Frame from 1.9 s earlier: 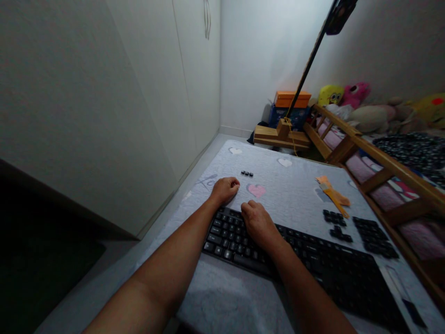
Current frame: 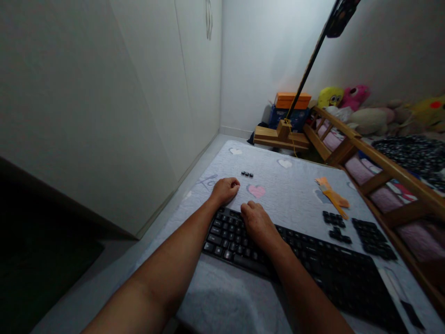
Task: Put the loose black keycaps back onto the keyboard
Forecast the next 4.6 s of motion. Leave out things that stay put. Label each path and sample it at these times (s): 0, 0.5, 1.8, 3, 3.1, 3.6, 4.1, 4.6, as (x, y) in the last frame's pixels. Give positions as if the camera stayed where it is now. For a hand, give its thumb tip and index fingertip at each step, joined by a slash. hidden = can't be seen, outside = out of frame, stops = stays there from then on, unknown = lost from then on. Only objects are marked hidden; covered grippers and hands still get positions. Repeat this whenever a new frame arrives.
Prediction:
small black keycap: (252, 175) (252, 175) (252, 175) (254, 176) (253, 181) (242, 214) hidden hidden
right hand: (244, 213)/(241, 216) (247, 213)/(244, 217) (256, 184)/(253, 180) (254, 176)/(253, 177) (253, 182)/(252, 182) (244, 217)/(241, 217) (241, 215)/(237, 219) (241, 215)/(236, 217)

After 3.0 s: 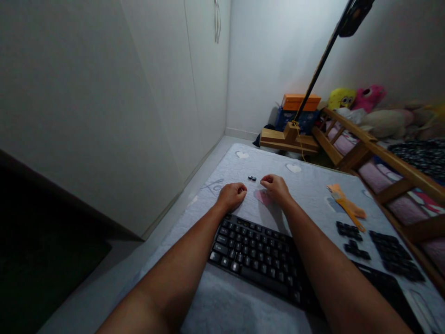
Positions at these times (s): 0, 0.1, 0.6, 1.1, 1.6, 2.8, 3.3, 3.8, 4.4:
small black keycap: (261, 182) (261, 187) (250, 223) hidden hidden hidden hidden hidden hidden
right hand: (262, 182)/(260, 183) (261, 188)/(260, 188) (252, 225)/(249, 226) (248, 223)/(244, 227) (249, 223)/(243, 224) (249, 225)/(243, 223) (249, 224)/(243, 222) (248, 223)/(242, 223) (246, 218)/(243, 222)

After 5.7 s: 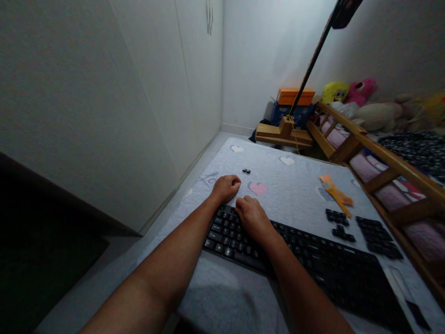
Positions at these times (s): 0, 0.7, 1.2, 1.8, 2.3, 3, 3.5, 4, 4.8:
right hand: (237, 208)/(236, 210) (236, 209)/(235, 211) (238, 209)/(237, 210) (241, 208)/(238, 210) (251, 189)/(248, 191) (252, 174)/(250, 169) (248, 172)/(247, 172) (249, 177)/(248, 178) (235, 211)/(231, 210)

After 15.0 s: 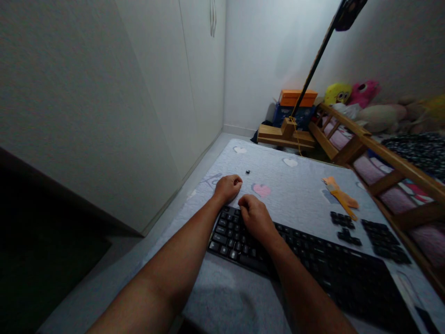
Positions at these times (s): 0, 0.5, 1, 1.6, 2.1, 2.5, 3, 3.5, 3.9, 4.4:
small black keycap: (248, 172) (248, 172) (248, 172) (248, 171) (249, 180) (237, 204) (226, 206) hidden hidden hidden
right hand: (244, 206)/(238, 207) (258, 188)/(256, 190) (253, 173)/(251, 170) (248, 172)/(246, 172) (249, 180)/(249, 181) (242, 206)/(237, 205) (231, 208)/(227, 207) stops

